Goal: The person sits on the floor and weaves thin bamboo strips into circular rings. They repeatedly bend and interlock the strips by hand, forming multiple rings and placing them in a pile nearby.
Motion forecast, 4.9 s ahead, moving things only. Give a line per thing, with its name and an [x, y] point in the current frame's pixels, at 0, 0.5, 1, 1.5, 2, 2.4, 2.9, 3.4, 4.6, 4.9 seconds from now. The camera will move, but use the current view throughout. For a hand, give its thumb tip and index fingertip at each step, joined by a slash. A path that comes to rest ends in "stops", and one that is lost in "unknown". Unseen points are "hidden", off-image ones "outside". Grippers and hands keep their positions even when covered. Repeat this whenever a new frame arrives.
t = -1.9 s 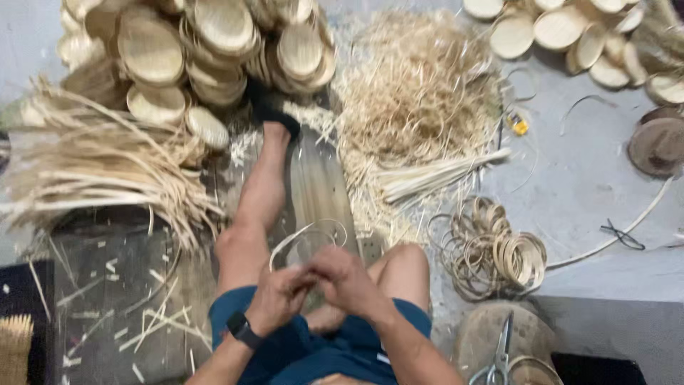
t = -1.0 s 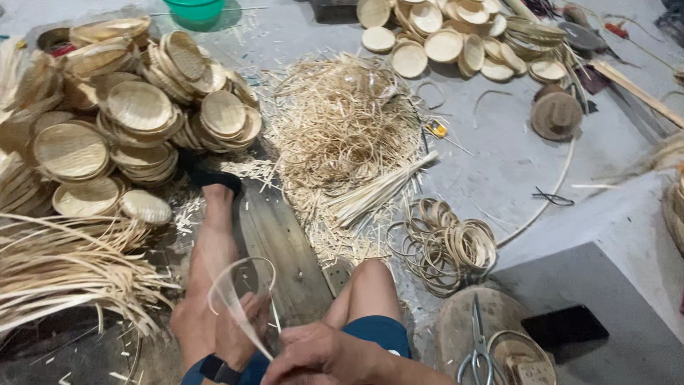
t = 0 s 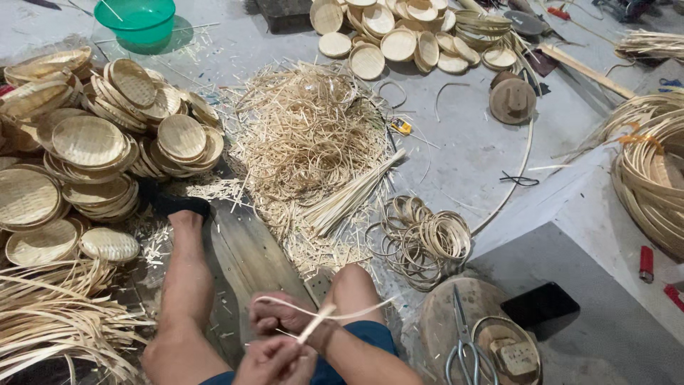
bamboo strip ring: [316, 323] [254, 310] [313, 335] [258, 313] [226, 325] [254, 361] [278, 333] [272, 346] [263, 381] [167, 362]
left hand: [291, 346]/[296, 351] [256, 342]/[263, 340] [284, 362]/[288, 363] [243, 342]/[246, 333] [206, 330]/[208, 332] [248, 336]/[246, 329] [255, 359]/[259, 350] [253, 344]/[256, 342] [244, 343]/[248, 348] [178, 359]/[166, 357]
right hand: [256, 318]/[258, 322] [250, 345]/[248, 342] [241, 313]/[244, 327] [246, 371]/[240, 364] [279, 339]/[275, 326] [258, 332]/[255, 330] [260, 301]/[254, 303] [257, 339]/[255, 327] [249, 352]/[250, 343] [217, 337]/[219, 351]

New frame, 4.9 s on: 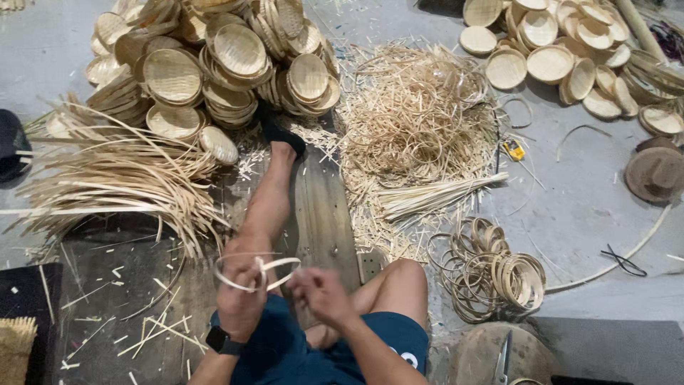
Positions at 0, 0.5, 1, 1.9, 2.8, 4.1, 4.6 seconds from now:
bamboo strip ring: [256, 272] [274, 282] [262, 263] [275, 219] [313, 306] [313, 264] [312, 265]
left hand: [263, 273]/[258, 267] [256, 310]/[258, 291] [273, 308]/[274, 297] [301, 264]/[304, 248] [293, 230]/[301, 262] [298, 227]/[292, 246] [293, 228]/[290, 246]
right hand: [297, 272]/[291, 284] [265, 319]/[275, 331] [291, 318]/[309, 329] [305, 354]/[306, 350] [304, 273]/[302, 263] [336, 223]/[348, 244] [334, 234]/[333, 250]

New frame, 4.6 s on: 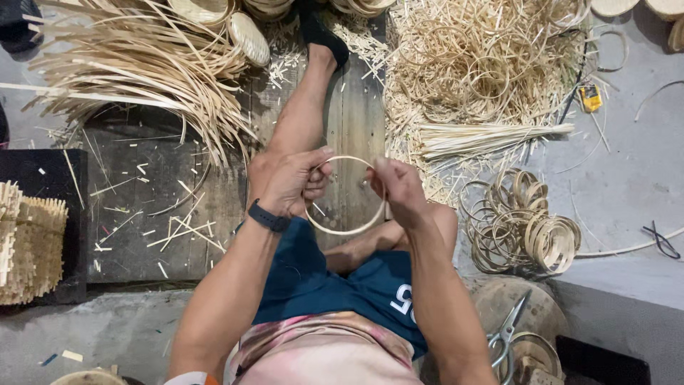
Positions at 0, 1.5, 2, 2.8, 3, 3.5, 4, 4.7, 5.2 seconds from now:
bamboo strip for ring: hidden hidden [284, 129] [275, 249] [263, 232] [262, 231] [279, 228] [287, 222] [284, 191]
thin bamboo binding strip: hidden [370, 220] [322, 231] [331, 178] [309, 174] [271, 217] hidden hidden [304, 218]
left hand: [329, 152]/[324, 172] [186, 125]/[184, 126] [279, 246]/[268, 231] [181, 192]/[207, 188] [224, 202]/[238, 199] [276, 220]/[266, 232] [276, 225]/[272, 233] [272, 226]/[273, 240] [277, 216]/[287, 217]
right hand: [374, 166]/[369, 183] [360, 228]/[354, 230] [299, 230]/[295, 214] [331, 199]/[334, 176] [309, 204]/[299, 190] [295, 228]/[271, 227] [286, 229]/[288, 209] [308, 216]/[310, 196] [312, 226]/[305, 231]

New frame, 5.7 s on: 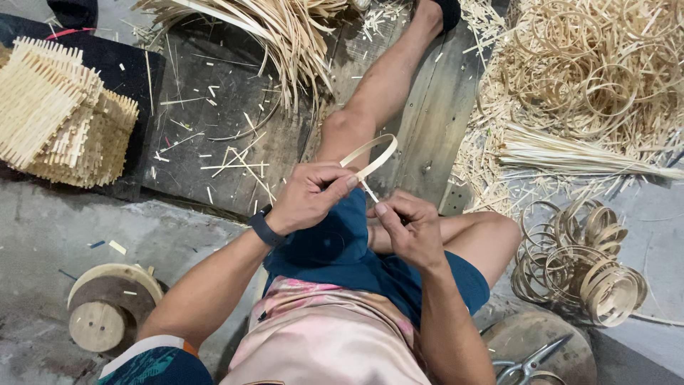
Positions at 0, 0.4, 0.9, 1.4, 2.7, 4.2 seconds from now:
bamboo strip for ring: [368, 159] [389, 181] [376, 167] [396, 161] [430, 221] [416, 174]
thin bamboo binding strip: [371, 194] [374, 184] [378, 171] [403, 182] [425, 178] hidden
left hand: [352, 180]/[360, 180] [364, 198]/[368, 207] [372, 194]/[378, 189] [377, 174]/[381, 184] [407, 233]/[413, 241] [393, 194]/[397, 179]
right hand: [378, 206]/[370, 210] [382, 193]/[378, 195] [402, 195]/[412, 186] [412, 215]/[405, 223] [393, 179]/[390, 183] [403, 194]/[400, 190]

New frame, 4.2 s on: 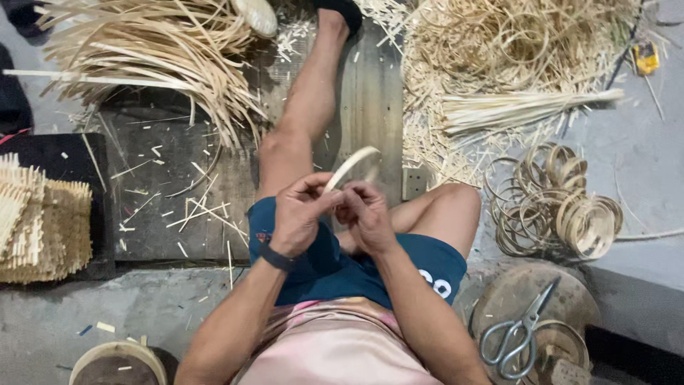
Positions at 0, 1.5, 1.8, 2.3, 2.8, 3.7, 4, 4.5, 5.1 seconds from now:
bamboo strip for ring: [352, 169] [331, 195] [345, 197] [342, 216] [344, 227] [306, 159] [325, 162] [326, 170] [310, 133]
thin bamboo binding strip: hidden [270, 209] [331, 154] [306, 166] [299, 172] [329, 200] [334, 227] [321, 225] [343, 208]
left hand: [335, 196]/[335, 180] [347, 198]/[355, 195] [349, 191]/[357, 187] [348, 182]/[350, 189] [347, 184]/[338, 195] [295, 156]/[285, 152] [307, 188]/[306, 172] [302, 185]/[304, 175] [326, 191]/[333, 182]
right hand: [347, 192]/[343, 189] [349, 203]/[351, 201] [366, 185]/[369, 181] [362, 194]/[365, 187] [360, 200]/[361, 190] [369, 160]/[354, 164] [318, 173]/[320, 190] [316, 219]/[334, 230] [355, 207]/[363, 224]

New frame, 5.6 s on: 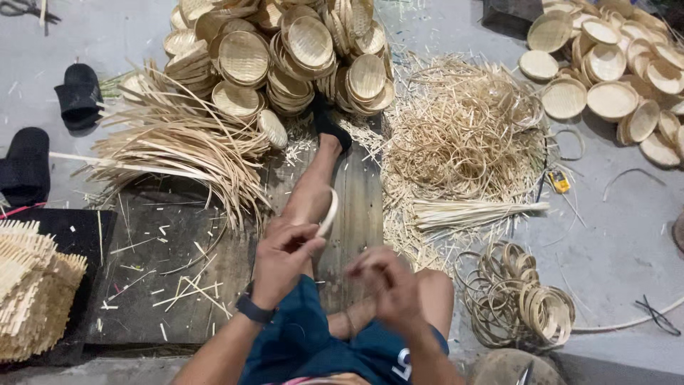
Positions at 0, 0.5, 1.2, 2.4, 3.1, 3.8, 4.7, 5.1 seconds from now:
bamboo strip for ring: [324, 214] [343, 324] [354, 302] hidden hidden hidden hidden hidden
curved bamboo strip: hidden hidden hidden hidden [204, 197] [238, 217] [285, 283] [247, 275]
thin bamboo binding strip: hidden hidden hidden hidden [366, 313] hidden [357, 250] [296, 266]
left hand: [317, 240]/[312, 229] [328, 238]/[341, 274] [339, 257]/[340, 279] [235, 226]/[231, 224] [195, 203]/[193, 205] [316, 282]/[308, 264] [206, 236]/[219, 236] [244, 259]/[245, 263]
right hand: [363, 272]/[361, 271] [341, 289]/[339, 280] [375, 267]/[368, 274] [399, 240]/[390, 235] [365, 276]/[359, 278] [305, 290]/[302, 281] [341, 236]/[347, 230] [290, 279]/[257, 266]

